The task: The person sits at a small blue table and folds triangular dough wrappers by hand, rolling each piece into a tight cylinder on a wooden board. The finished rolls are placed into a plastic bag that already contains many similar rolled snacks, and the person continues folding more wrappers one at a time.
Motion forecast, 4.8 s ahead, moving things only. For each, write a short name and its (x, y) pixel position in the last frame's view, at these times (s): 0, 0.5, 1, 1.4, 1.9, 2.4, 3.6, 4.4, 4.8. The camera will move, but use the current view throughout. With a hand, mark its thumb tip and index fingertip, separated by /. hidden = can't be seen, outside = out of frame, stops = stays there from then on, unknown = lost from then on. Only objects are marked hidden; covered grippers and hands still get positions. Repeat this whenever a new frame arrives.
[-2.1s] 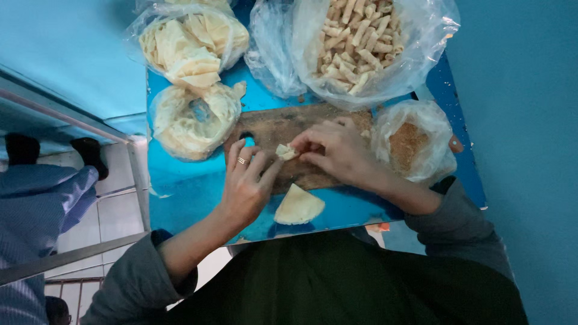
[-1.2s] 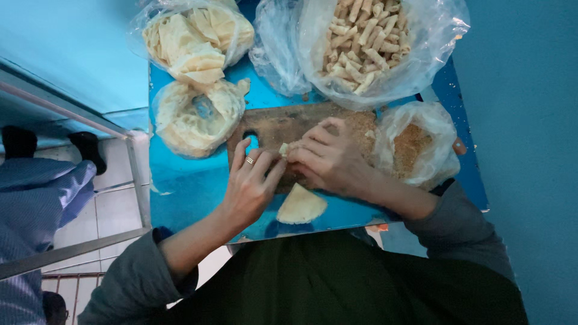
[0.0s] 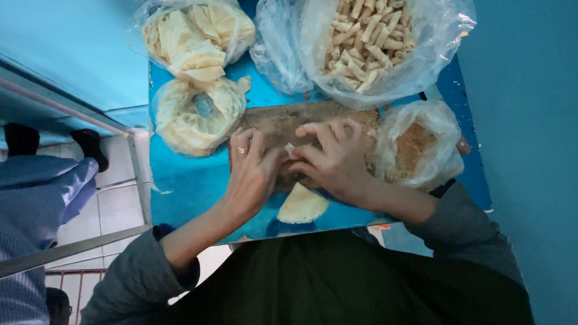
small rolled dough wrapper: (290, 150) (286, 150) (285, 154) (288, 155) (297, 158) (342, 226) (211, 220) (258, 241) (285, 242)
left hand: (279, 163)/(282, 151) (281, 156)/(279, 148) (283, 161)/(278, 152) (278, 167)/(283, 151) (286, 167)/(287, 155) (327, 223)/(335, 222) (216, 224)/(202, 220) (267, 232)/(255, 222) (288, 246)/(277, 238)
right hand: (297, 164)/(298, 152) (296, 152)/(298, 143) (288, 153)/(299, 145) (300, 162)/(290, 147) (310, 160)/(292, 138) (361, 245)/(344, 213) (238, 142)/(210, 144) (309, 240)/(268, 247) (324, 260)/(297, 247)

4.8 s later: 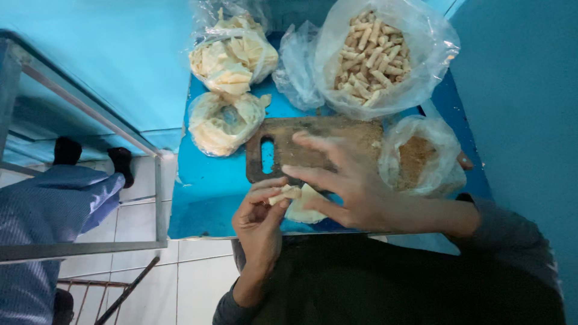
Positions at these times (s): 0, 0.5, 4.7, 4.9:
small rolled dough wrapper: (284, 196) (309, 204) hidden hidden
plastic bag of rolled snacks: (379, 58) (379, 58) (386, 29) (385, 31)
knife with a wooden handle: (451, 137) (451, 137) (397, 115) (426, 115)
left hand: (286, 202)/(277, 191) (307, 209)/(300, 198) outside outside
right hand: (313, 199)/(291, 172) (336, 221)/(322, 213) (404, 113)/(393, 104) (454, 123)/(442, 109)

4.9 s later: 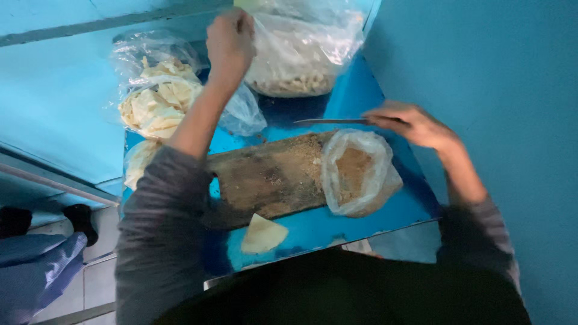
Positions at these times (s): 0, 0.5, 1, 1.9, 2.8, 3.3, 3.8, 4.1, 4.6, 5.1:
plastic bag of rolled snacks: (296, 54) (289, 67) (289, 71) (289, 82) (277, 82) stops
knife with a wooden handle: (357, 121) (366, 138) (367, 138) hidden (367, 143) stops
stack of triangular dough wrappers: (263, 236) (263, 236) (263, 236) (263, 236) (263, 236) (253, 242) (236, 202) (250, 144) (259, 168) (244, 262)
wooden cutting board: (268, 178) (268, 178) (268, 178) (268, 178) (268, 178) (268, 178) (258, 185) (258, 185) (255, 186) (251, 184)
left hand: (251, 9)/(252, 16) (252, 115)/(262, 108) (269, 115)/(274, 98) (261, 113)/(254, 103) (174, 234)/(163, 219) (204, 228)/(192, 211) (219, 235)/(197, 227) (220, 235)/(197, 227) (219, 238)/(198, 222) (220, 250)/(213, 221)
right hand: (378, 125)/(365, 114) (382, 151)/(380, 130) (385, 150)/(381, 128) (343, 132)/(329, 118) (251, 205)/(239, 195) (249, 243)/(239, 233) (242, 199)/(241, 190) (248, 162)/(245, 154) (270, 189)/(269, 179) (250, 246)/(250, 237)

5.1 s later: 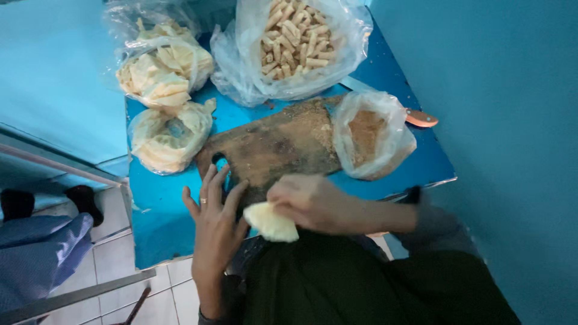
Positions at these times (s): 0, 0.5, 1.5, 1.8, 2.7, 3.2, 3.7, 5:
stack of triangular dough wrappers: (272, 222) (280, 155) (268, 157) (262, 159) (237, 183) (204, 196) (198, 199) (198, 199)
thin triangular dough wrapper: hidden hidden hidden hidden (271, 144) (263, 143) (249, 172) (249, 152)
left hand: (249, 211)/(241, 182) (252, 195)/(241, 171) (253, 173)/(262, 157) (271, 178)/(259, 161) (218, 194)/(218, 185) (207, 191)/(183, 178) (253, 182)/(253, 179) (215, 201)/(213, 196)
right hand: (282, 204)/(281, 196) (304, 165)/(303, 157) (278, 164)/(273, 155) (275, 168)/(269, 162) (284, 124)/(278, 128) (280, 146)/(271, 127) (266, 183)/(257, 170) (272, 161)/(257, 145)

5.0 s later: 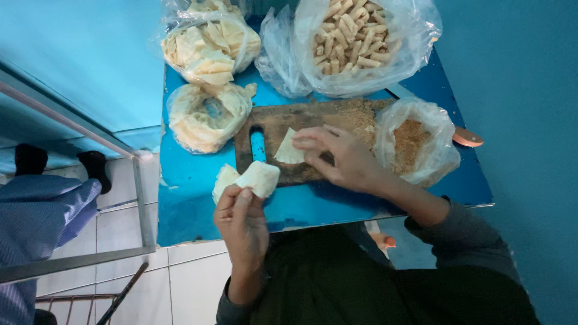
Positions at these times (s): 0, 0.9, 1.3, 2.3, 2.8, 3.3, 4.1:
thin triangular dough wrapper: (259, 179) (318, 180) (306, 198) (333, 206) (316, 194) (307, 163) (304, 154)
left hand: (245, 193)/(244, 188) (293, 189)/(279, 178) (308, 187)/(300, 174) (322, 221)/(313, 193) (299, 199)/(298, 188) (292, 158)/(299, 138) (304, 162)/(298, 155)
right hand: (310, 161)/(298, 143) (328, 176)/(315, 145) (347, 179)/(337, 160) (335, 207)/(326, 192) (324, 192)/(314, 175) (315, 166)/(312, 151) (301, 110)/(262, 102)

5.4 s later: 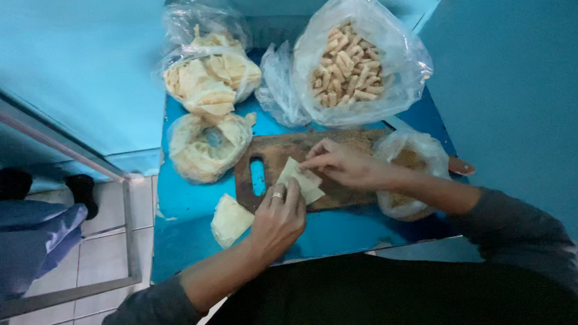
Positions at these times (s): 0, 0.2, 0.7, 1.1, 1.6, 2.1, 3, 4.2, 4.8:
left hand: (296, 208)/(293, 190) (295, 208)/(292, 189) (291, 211)/(290, 193) (279, 211)/(282, 203) (250, 213)/(250, 199) (268, 208)/(261, 199) (275, 206)/(272, 205) (288, 202)/(285, 196) (284, 208)/(283, 196)
right hand: (316, 171)/(298, 169) (317, 183)/(294, 169) (349, 173)/(323, 151) (403, 190)/(403, 176) (404, 211)/(399, 187) (402, 195)/(408, 176) (304, 206)/(292, 188) (313, 197)/(313, 170) (312, 213)/(307, 186)

